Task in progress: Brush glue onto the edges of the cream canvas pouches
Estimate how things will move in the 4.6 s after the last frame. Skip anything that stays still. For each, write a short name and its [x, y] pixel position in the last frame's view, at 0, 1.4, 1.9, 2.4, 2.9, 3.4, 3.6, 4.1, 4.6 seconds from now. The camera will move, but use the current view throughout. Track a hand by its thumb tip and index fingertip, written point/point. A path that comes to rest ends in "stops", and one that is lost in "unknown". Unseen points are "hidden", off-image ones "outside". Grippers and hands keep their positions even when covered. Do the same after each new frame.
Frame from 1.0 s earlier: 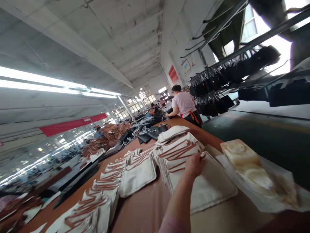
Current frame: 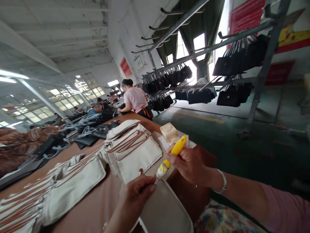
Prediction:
yellow-handled glue brush: [172, 156] [187, 171] [182, 152] [180, 141] [178, 135] [185, 141] [190, 140] [175, 152] [180, 148]
cream canvas pouch: [165, 210] [174, 223] [135, 188] [152, 196] [158, 190] [159, 192] [157, 196] [167, 204] [174, 210]
left hand: [157, 185]/[158, 186] [166, 203]/[161, 205] [83, 151]/[113, 164] [139, 177]/[137, 179] [149, 170]/[147, 175] [152, 172]/[150, 173] [152, 172]/[151, 173] [161, 178]/[162, 174] [168, 188]/[168, 186]
right hand: [168, 154]/[171, 159] [178, 167]/[180, 173] unknown

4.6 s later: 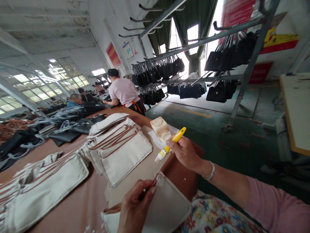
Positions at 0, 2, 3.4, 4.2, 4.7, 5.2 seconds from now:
yellow-handled glue brush: [170, 144] hidden [169, 147] [176, 154] [177, 124] [169, 130]
cream canvas pouch: [162, 207] [60, 179] stops
cream canvas pouch: [127, 158] [130, 156] [164, 198] [167, 210] [143, 195] [130, 187]
left hand: [155, 188]/[156, 185] [131, 138]/[129, 137] [156, 177]/[160, 173] [162, 181]/[161, 186] unknown

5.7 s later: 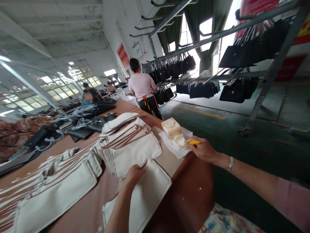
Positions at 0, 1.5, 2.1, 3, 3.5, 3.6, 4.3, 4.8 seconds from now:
yellow-handled glue brush: [190, 144] [186, 166] [186, 163] [186, 157] [205, 153] [206, 156] [213, 163] [211, 150]
cream canvas pouch: [143, 194] [169, 213] [146, 221] [81, 176] stops
cream canvas pouch: [137, 153] [137, 153] [137, 153] [140, 151] [144, 158] [143, 159] [149, 179] [152, 171]
left hand: [144, 168]/[141, 171] [171, 198]/[170, 198] [131, 213]/[128, 218] [146, 135]/[143, 136] [141, 145]/[140, 147] [137, 149]/[136, 149] [146, 168]/[148, 170] [165, 153]/[163, 151]
right hand: [188, 144]/[185, 144] [182, 157]/[184, 165] [183, 155]/[188, 162] [186, 147]/[187, 155] [204, 144]/[204, 152] [207, 145]/[206, 153] [214, 152]/[216, 162] [212, 141]/[212, 148]

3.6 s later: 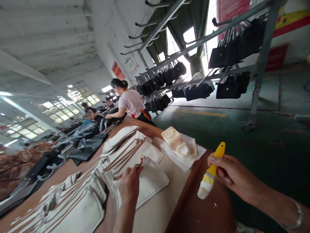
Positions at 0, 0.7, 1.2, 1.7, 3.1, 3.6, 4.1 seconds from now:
yellow-handled glue brush: [212, 170] [221, 179] [216, 162] [197, 159] [198, 190] [211, 141] [186, 142]
cream canvas pouch: [147, 181] [157, 203] [160, 191] [165, 212] outside [144, 229] [169, 215]
left hand: [139, 169]/[138, 169] [152, 191]/[153, 193] [170, 167]/[168, 165] [167, 184]/[171, 184] [177, 230]/outside [131, 197]/[129, 196] unknown
right hand: [211, 157]/[212, 166] [219, 167]/[224, 177] [215, 152]/[218, 160] [196, 152]/[198, 155] [197, 186]/[199, 191] [208, 139]/[205, 142] [182, 146]/[183, 148]

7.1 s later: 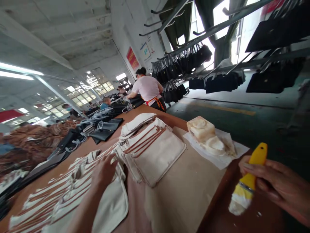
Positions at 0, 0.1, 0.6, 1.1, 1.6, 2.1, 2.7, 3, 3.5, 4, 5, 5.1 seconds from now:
yellow-handled glue brush: [248, 179] [243, 172] [261, 172] outside outside outside outside outside [225, 135] [247, 150] [277, 167] [284, 182]
cream canvas pouch: [107, 204] [108, 194] stops
cream canvas pouch: [160, 155] [160, 155] [172, 158] [219, 201] outside outside outside outside [193, 216] [196, 208] outside outside
left hand: [120, 159]/[121, 156] [140, 148]/[140, 147] [170, 137]/[166, 138] [207, 178]/[200, 166] [259, 223]/[253, 206] outside [254, 200]/[241, 196] unknown
right hand: [242, 165]/[252, 179] [239, 160]/[246, 171] [261, 157]/[256, 166] outside/[302, 147] outside outside outside outside/[295, 122] [224, 136]/[222, 138] [245, 153]/[237, 152] [271, 165]/[272, 176] [276, 170]/[279, 182]

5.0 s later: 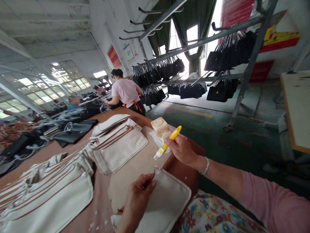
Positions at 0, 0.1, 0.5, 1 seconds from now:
yellow-handled glue brush: [168, 143] [167, 149] [165, 153] [168, 156]
cream canvas pouch: [165, 202] [164, 203] [169, 205] [154, 210]
left hand: [156, 180]/[156, 175] [157, 180]/[157, 176] [159, 186]/[160, 186] [136, 194]/[138, 195]
right hand: [163, 142]/[167, 148] [163, 144]/[168, 150] [163, 145]/[168, 152] [163, 148]/[166, 154]

